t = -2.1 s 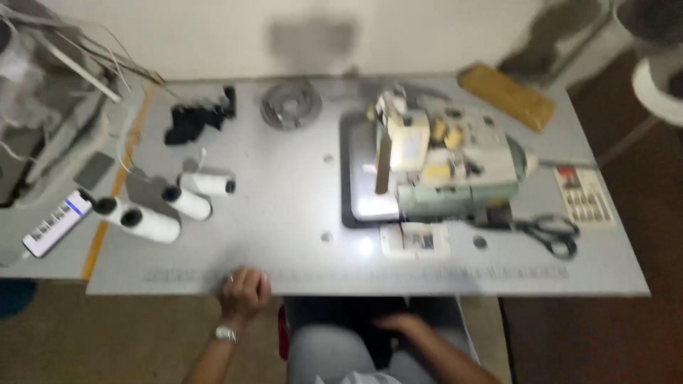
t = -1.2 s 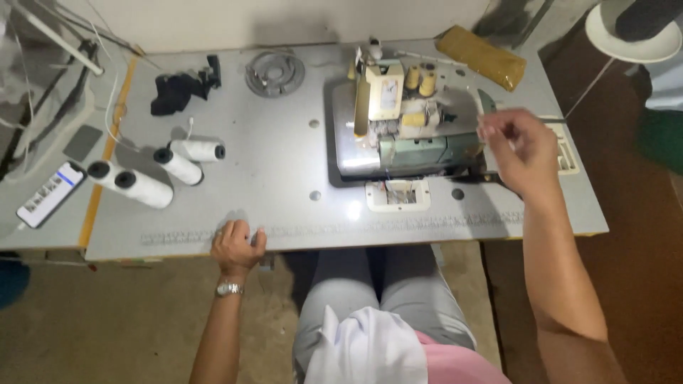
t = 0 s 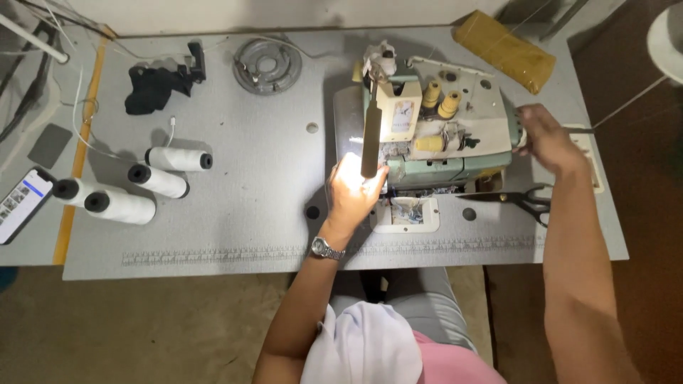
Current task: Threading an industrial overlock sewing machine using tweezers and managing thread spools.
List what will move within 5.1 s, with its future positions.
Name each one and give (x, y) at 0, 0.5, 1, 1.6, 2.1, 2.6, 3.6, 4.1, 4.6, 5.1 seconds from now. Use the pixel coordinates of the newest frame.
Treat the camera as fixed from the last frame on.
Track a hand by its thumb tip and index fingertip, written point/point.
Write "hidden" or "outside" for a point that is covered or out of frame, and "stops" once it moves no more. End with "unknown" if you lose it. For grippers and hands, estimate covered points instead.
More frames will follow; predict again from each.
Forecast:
left hand: (387, 166)/(374, 165) (388, 162)/(367, 169) (385, 163)/(364, 168) (385, 161)/(370, 175) (388, 165)/(381, 171) (383, 168)/(381, 167) (356, 176)/(358, 167) (357, 170)/(360, 166) (357, 170)/(361, 165) (385, 166)/(373, 168)
right hand: (526, 110)/(514, 117) (616, 57)/(604, 63) (305, 53)/(347, 72) (327, 31)/(371, 62) (331, 33)/(371, 59) (356, 44)/(348, 38) (523, 103)/(519, 122) (524, 102)/(514, 134) (516, 141)/(522, 122) (527, 71)/(525, 68)

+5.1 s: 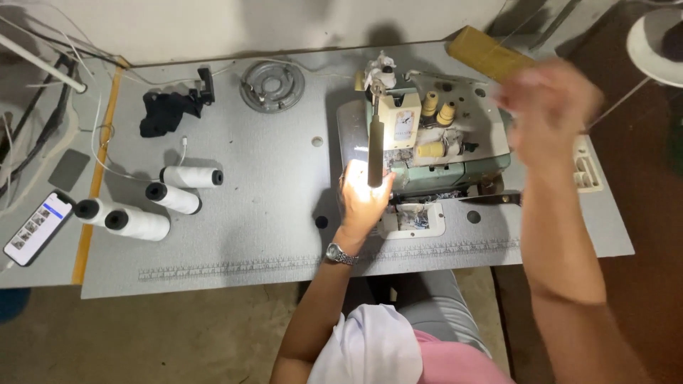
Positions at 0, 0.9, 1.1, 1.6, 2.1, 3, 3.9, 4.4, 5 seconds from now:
cream hinged machine cover: (400, 121) (400, 121) (400, 121) (400, 121) (396, 126) (365, 133) stops
left hand: (393, 173)/(382, 176) (389, 179)/(380, 181) (383, 175)/(379, 180) (339, 189)/(350, 150) (373, 174)/(379, 148) (381, 173)/(382, 170) (382, 152)/(385, 156) (387, 167)/(383, 174) (409, 208)/(403, 222)
right hand: (520, 77)/(519, 74) (343, 41)/(360, 86) (342, 34)/(370, 76) (356, 37)/(349, 61) (405, 154)/(411, 126) (415, 224)/(410, 213) (448, 241)/(442, 239) (438, 229)/(433, 228) (403, 178)/(394, 169)

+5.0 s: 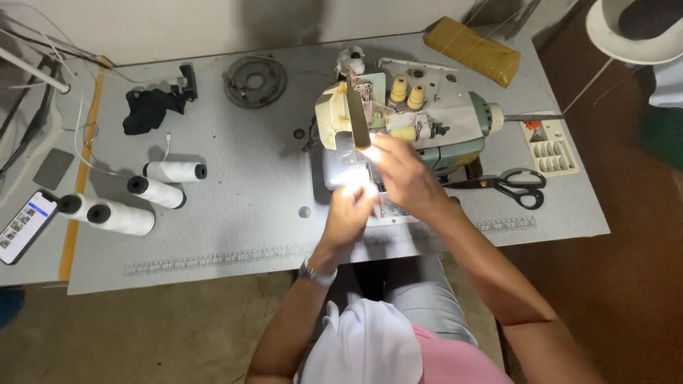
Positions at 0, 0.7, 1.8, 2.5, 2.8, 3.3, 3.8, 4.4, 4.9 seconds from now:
black scissors: (506, 186) (506, 186) (506, 186) (506, 186) (506, 186) (500, 206) (436, 224) (449, 220) (530, 192)
white thread strand: (363, 176) (348, 261) (311, 273) (376, 278) (338, 267) (368, 277) (359, 270) (344, 289) hidden
left hand: (384, 193)/(379, 208) (343, 261)/(349, 248) (286, 329)/(284, 348) (365, 243)/(356, 257) (317, 282)/(325, 291) (366, 290)/(364, 292) (361, 280)/(358, 287) (324, 307)/(326, 309) (284, 286)/(283, 284)
right hand: (376, 162)/(366, 153) (380, 318)/(354, 321) (358, 187)/(340, 192) (412, 323)/(407, 333) (472, 207)/(465, 186) (471, 208)/(453, 201) (385, 228)/(385, 228) (387, 234)/(384, 227) (491, 188)/(468, 175)

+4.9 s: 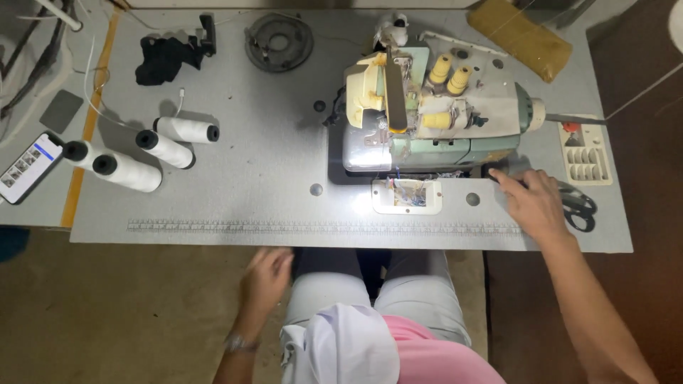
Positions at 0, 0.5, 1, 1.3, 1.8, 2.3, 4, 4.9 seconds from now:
white thread strand: hidden (375, 135) (315, 131) (340, 142) (289, 141) (299, 144) (213, 195) (352, 136)
left hand: (287, 262)/(286, 259) (379, 134)/(376, 129) (263, 131)/(263, 134) (306, 144)/(308, 145) (239, 141)/(231, 160) (236, 150)/(223, 172) (41, 251)/(42, 249) (342, 141)/(345, 128)
right hand: (514, 188)/(493, 172) (493, 190)/(483, 180) (490, 189)/(484, 179) (490, 188)/(487, 179) (495, 173)/(491, 167) (468, 159)/(466, 153) (302, 177)/(301, 154) (448, 132)/(455, 134)

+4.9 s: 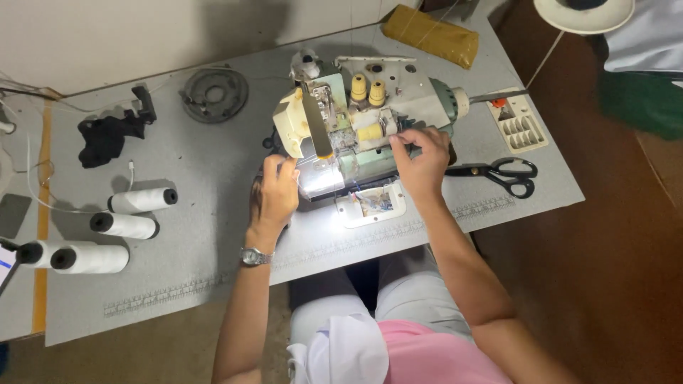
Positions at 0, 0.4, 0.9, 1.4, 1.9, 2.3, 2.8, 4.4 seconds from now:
white thread strand: (304, 162) (293, 172) (279, 162) (276, 160) (253, 163) (240, 176) (250, 185) hidden
left hand: (295, 170)/(295, 157) (288, 154)/(273, 162) (271, 158)/(252, 177) (263, 155)/(245, 177) (224, 158)/(213, 180) (163, 187)/(153, 203) (107, 229)/(98, 253) unknown
right hand: (389, 136)/(396, 137) (395, 150)/(400, 147) (377, 149)/(382, 154) (395, 140)/(399, 142) (391, 141)/(395, 141) (398, 142)/(399, 147) stops

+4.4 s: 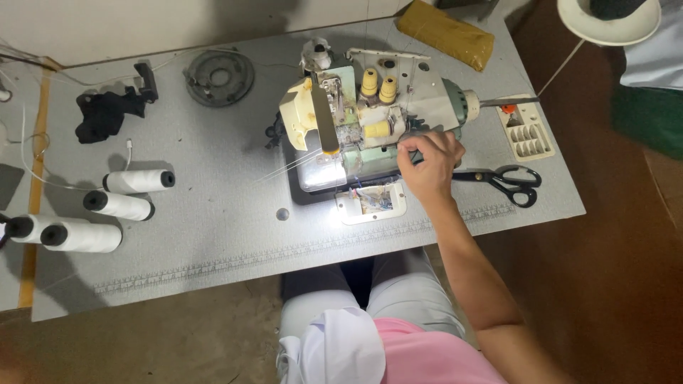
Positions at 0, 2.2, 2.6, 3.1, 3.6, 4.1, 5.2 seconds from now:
white thread strand: hidden (301, 168) (309, 168) (294, 160) (284, 159) (274, 157) (260, 161)
right hand: (403, 148)/(404, 152) (399, 151)/(406, 145) (404, 143)/(409, 143) (399, 148)/(405, 150) (386, 151)/(393, 157) (404, 150)/(408, 153) (404, 145)/(411, 146)

